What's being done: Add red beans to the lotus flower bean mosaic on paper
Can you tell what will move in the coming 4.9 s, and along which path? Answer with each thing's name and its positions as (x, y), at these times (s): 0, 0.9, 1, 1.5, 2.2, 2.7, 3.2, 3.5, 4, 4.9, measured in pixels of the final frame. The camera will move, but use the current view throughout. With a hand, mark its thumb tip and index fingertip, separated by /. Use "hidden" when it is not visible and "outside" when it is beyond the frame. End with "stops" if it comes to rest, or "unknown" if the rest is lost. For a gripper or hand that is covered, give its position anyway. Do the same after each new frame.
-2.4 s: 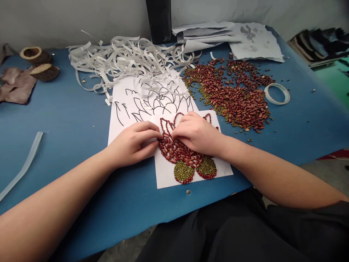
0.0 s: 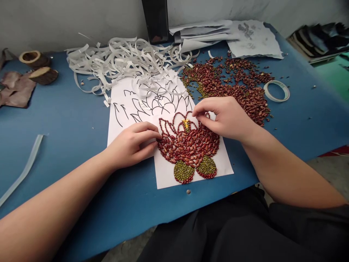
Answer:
red bean: (194, 116) (174, 134) (173, 135) (172, 137) (172, 134) hidden hidden hidden hidden hidden
right hand: (199, 116)/(191, 119) (175, 131)/(172, 137) (175, 131)/(174, 139) (175, 132)/(173, 139) (175, 129)/(172, 135) (175, 129)/(173, 135) (174, 132)/(172, 136) (176, 129)/(174, 134) (175, 131)/(173, 135) (174, 131)/(172, 135)

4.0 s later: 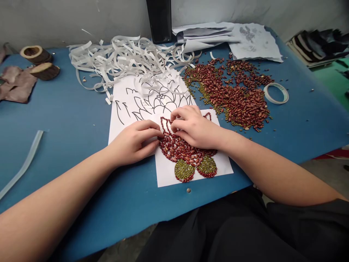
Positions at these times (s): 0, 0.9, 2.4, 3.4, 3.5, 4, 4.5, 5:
red bean: hidden hidden (223, 111) (188, 122) (186, 126) (174, 131) (170, 132) (171, 132)
right hand: (176, 130)/(174, 134) (175, 130)/(173, 134) (227, 113)/(224, 112) (192, 122)/(188, 126) (189, 124)/(186, 128) (175, 128)/(174, 133) stops

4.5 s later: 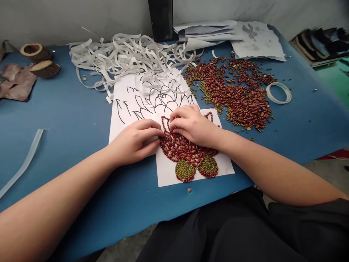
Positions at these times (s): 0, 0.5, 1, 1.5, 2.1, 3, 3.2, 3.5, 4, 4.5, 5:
right hand: (173, 127)/(172, 132) (174, 129)/(173, 133) (174, 133)/(178, 139) (175, 132)/(175, 135) (183, 129)/(177, 133) (216, 104)/(217, 106) (223, 102)/(220, 105) (223, 102)/(219, 105) (221, 97)/(217, 99) (225, 96)/(223, 100) (221, 100)/(213, 96)

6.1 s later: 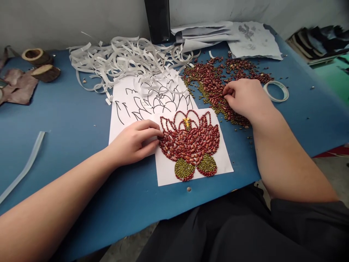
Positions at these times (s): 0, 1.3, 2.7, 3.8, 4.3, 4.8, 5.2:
red bean: (224, 95) (208, 99) (173, 125) (170, 128) (171, 128) (172, 128) hidden
right hand: (222, 95)/(217, 96) (207, 100)/(207, 103) (176, 123)/(173, 128) (172, 125)/(168, 130) (172, 125)/(172, 132) (174, 126)/(174, 131) (202, 107)/(199, 110)

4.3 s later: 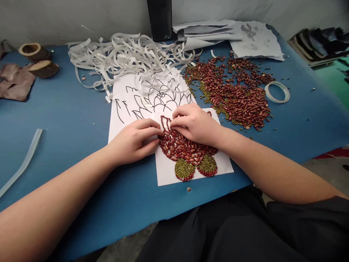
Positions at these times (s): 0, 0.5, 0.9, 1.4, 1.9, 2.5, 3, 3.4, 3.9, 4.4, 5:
red bean: hidden hidden hidden hidden hidden (212, 99) (192, 109) (180, 121) stops
right hand: (173, 125)/(172, 131) (174, 126)/(174, 131) (204, 106)/(200, 110) (215, 106)/(218, 102) (211, 101)/(206, 100) (211, 100)/(209, 101) (195, 110)/(191, 110) (182, 123)/(181, 122) (181, 126)/(181, 119) (180, 128)/(182, 125) (180, 127)/(181, 124)

